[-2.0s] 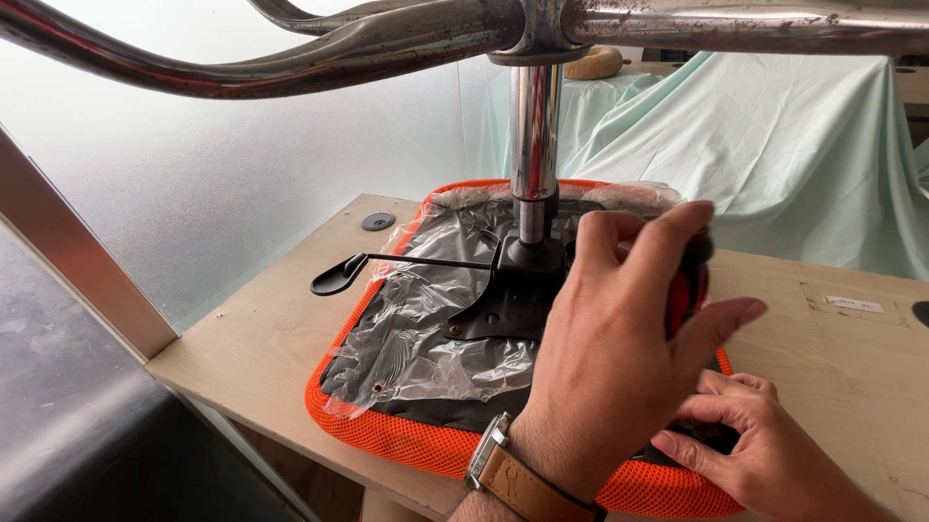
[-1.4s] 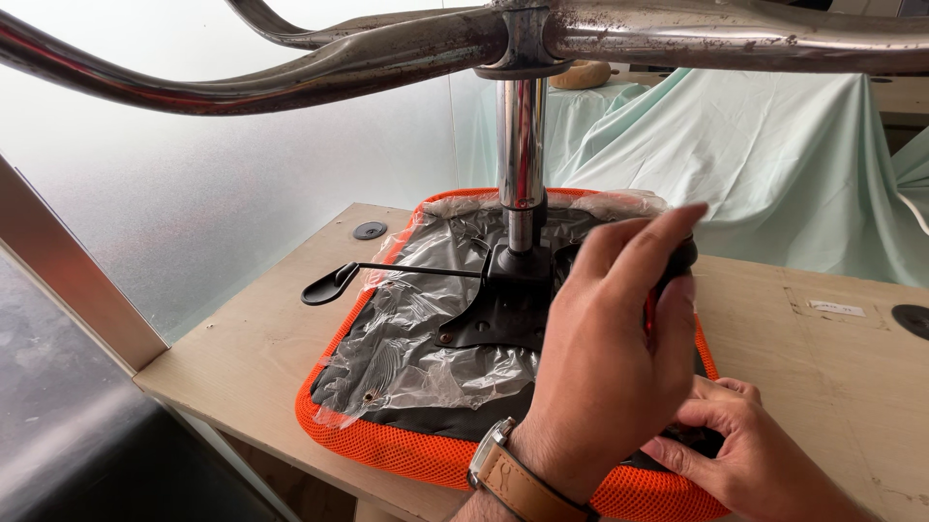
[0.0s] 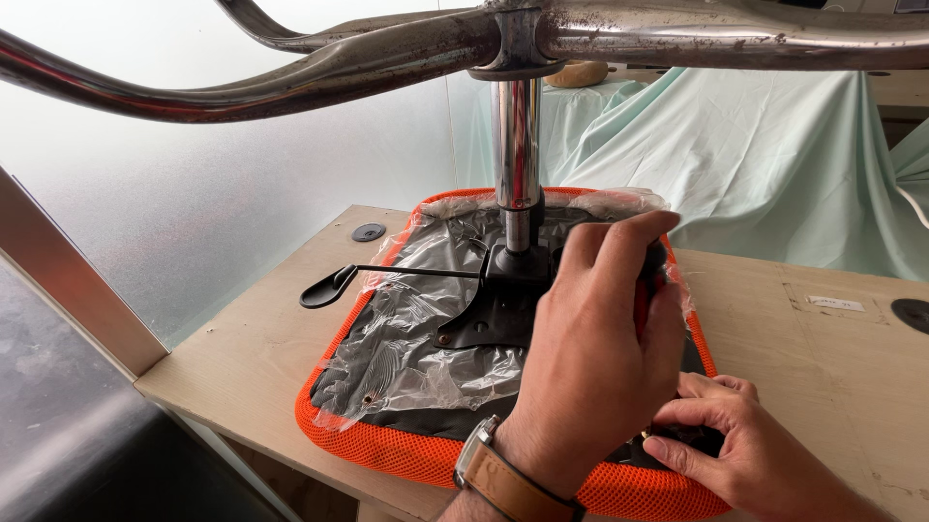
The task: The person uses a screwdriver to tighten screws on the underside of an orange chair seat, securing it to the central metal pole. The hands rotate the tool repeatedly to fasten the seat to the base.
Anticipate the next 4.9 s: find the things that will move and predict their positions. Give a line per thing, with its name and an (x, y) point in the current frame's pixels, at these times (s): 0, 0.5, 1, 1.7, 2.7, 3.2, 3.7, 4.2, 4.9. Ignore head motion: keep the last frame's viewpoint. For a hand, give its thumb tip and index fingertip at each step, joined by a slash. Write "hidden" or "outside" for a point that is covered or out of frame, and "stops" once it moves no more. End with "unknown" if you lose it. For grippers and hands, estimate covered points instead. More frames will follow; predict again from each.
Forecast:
red and black screwdriver: (647, 297) (650, 291) (656, 284) (673, 293) (655, 285) (665, 288) (659, 296) (673, 300) (665, 285)
left hand: (674, 281)/(671, 211) (671, 286)/(668, 194) (678, 292)/(667, 202) (706, 308)/(692, 219) (666, 298)/(673, 199) (690, 298)/(679, 209) (698, 293)/(678, 205) (721, 315)/(689, 226) (674, 310)/(660, 200)

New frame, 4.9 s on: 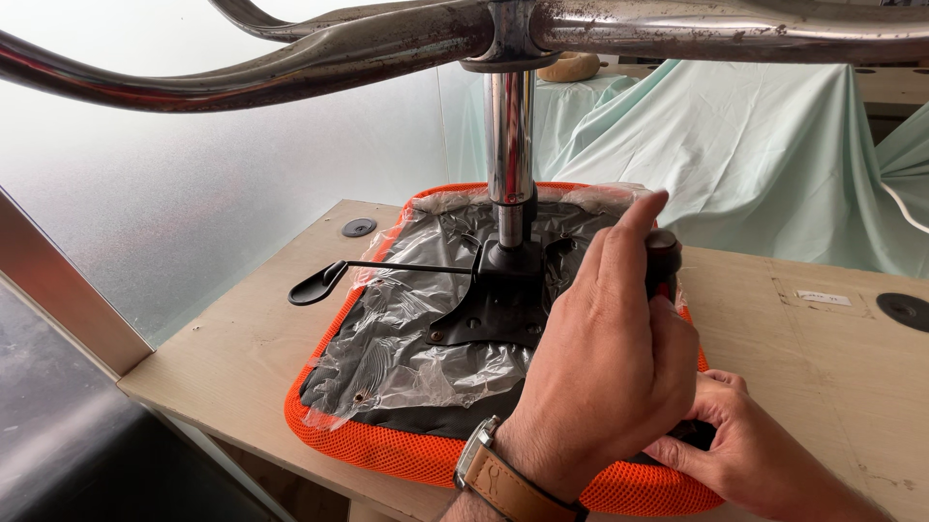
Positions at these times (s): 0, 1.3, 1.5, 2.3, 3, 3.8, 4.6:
left hand: (669, 308)/(655, 197) (670, 284)/(668, 191) (696, 295)/(681, 215) (694, 301)/(678, 217) (659, 294)/(686, 199) (666, 297)/(678, 204) (675, 289)/(699, 219)

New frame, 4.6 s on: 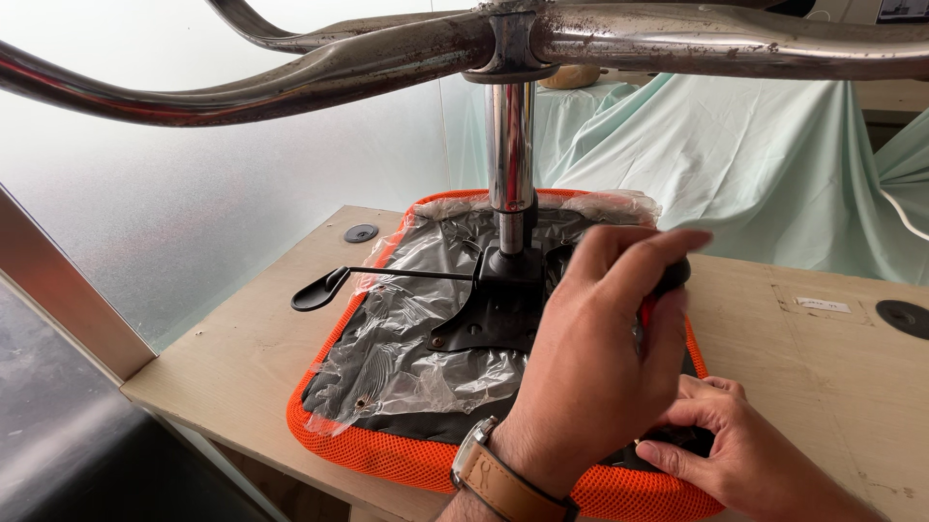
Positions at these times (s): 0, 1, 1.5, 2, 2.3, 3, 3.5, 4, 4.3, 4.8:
red and black screwdriver: (658, 297) (653, 299) (649, 311) (656, 312) (659, 302) (659, 293) (649, 299) (626, 298) (636, 304) (649, 305)
left hand: (675, 299)/(698, 231) (667, 310)/(684, 229) (677, 317)/(668, 233) (698, 318)/(674, 234) (678, 316)/(685, 222) (675, 310)/(681, 224) (655, 327)/(683, 232) (645, 311)/(652, 229) (672, 322)/(661, 229) (679, 328)/(677, 243)

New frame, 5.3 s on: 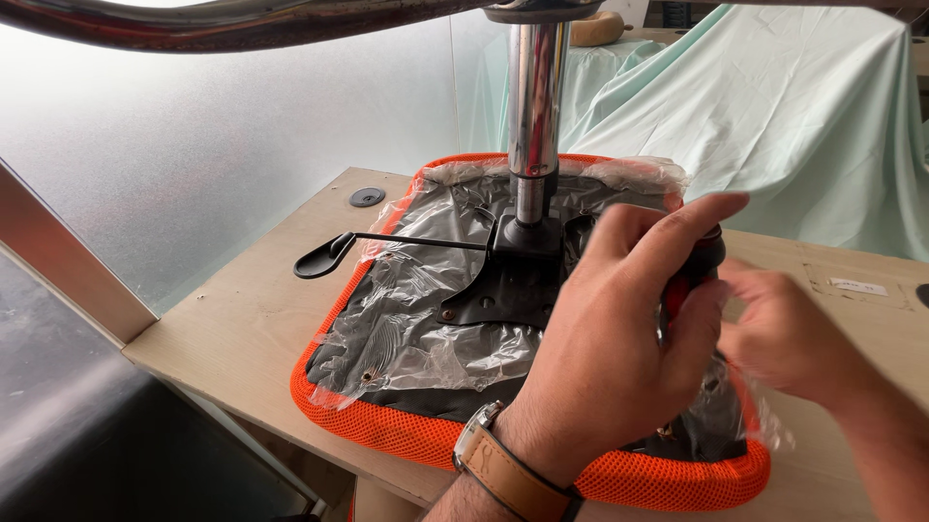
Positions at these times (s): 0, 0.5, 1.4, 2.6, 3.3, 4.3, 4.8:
red and black screwdriver: (687, 286) (658, 278) (689, 266) (648, 288) (299, 250) (168, 329) (289, 366)
small brass screw: (665, 431) (665, 428) (666, 433) (662, 429) hidden (746, 350) (746, 350)
left hand: (703, 310)/(720, 210) (685, 282)/(693, 179) (705, 296)/(724, 176) (694, 295)/(637, 172) (326, 230)/(218, 143) (158, 298)/(88, 272) (345, 331)/(317, 311)
right hand: (701, 320)/(673, 286) (672, 333)/(671, 319) (640, 325)/(645, 310) (672, 318)/(680, 316) (460, 365)/(462, 336) (397, 394)/(396, 386) (407, 395)/(402, 376)

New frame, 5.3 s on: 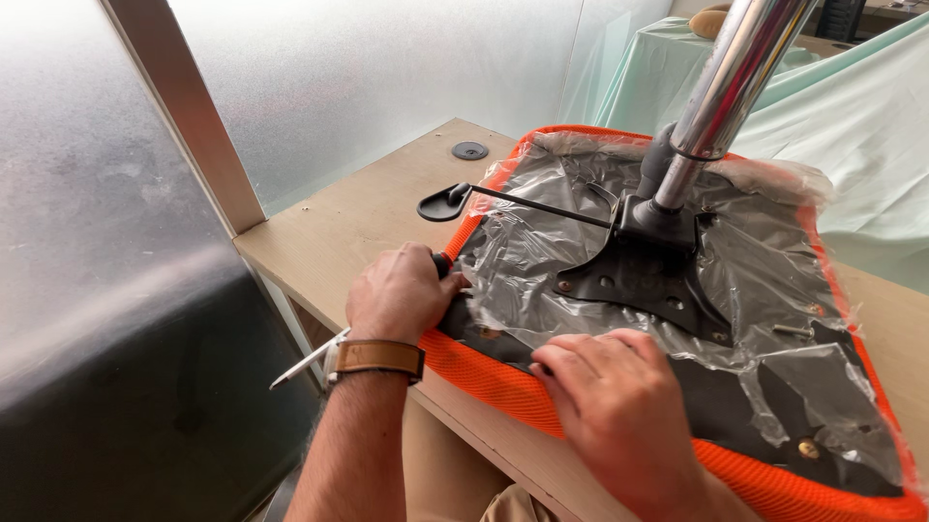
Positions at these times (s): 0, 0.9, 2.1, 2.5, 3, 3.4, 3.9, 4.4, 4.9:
red and black screwdriver: (399, 293) (480, 311) (572, 174) (588, 173) (646, 204) (656, 198) (662, 194) (688, 193) (716, 209)
orange office chair with chrome base: (659, 223) (699, 217) stops
small brass screw: hidden (636, 305) (596, 364) (594, 369) hidden hidden hidden (598, 364) (596, 364)
left hand: (466, 279)/(433, 283) (548, 314)/(517, 304) (603, 166)/(558, 104) (628, 170)/(581, 101) (685, 207)/(652, 113) (698, 199)/(663, 109) (700, 199)/(676, 117) (726, 184)/(728, 93) (766, 192)/(791, 105)
right hand: (540, 372)/(544, 354) (634, 325)/(623, 298) (602, 375)/(589, 353) (602, 379)/(588, 359) (601, 383)/(590, 362) (599, 386)/(584, 364) (594, 383)/(584, 364) stops

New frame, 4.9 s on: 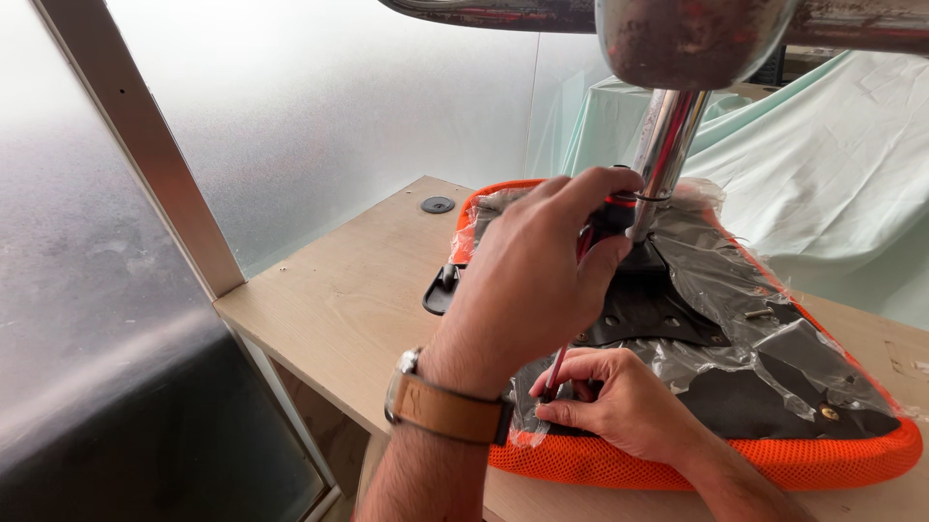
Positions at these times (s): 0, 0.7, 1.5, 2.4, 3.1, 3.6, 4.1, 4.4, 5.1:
red and black screwdriver: (594, 254) (583, 252) (579, 241) (571, 233) (592, 246) (593, 244) (587, 244) (579, 256) (596, 231)
left hand: (627, 239)/(634, 172) (624, 244)/(595, 179) (588, 240)/(600, 159) (576, 237)/(580, 166) (627, 248)/(601, 183) (613, 250)/(603, 176) (621, 254)/(609, 163) (621, 250)/(585, 180) (600, 254)/(595, 168)

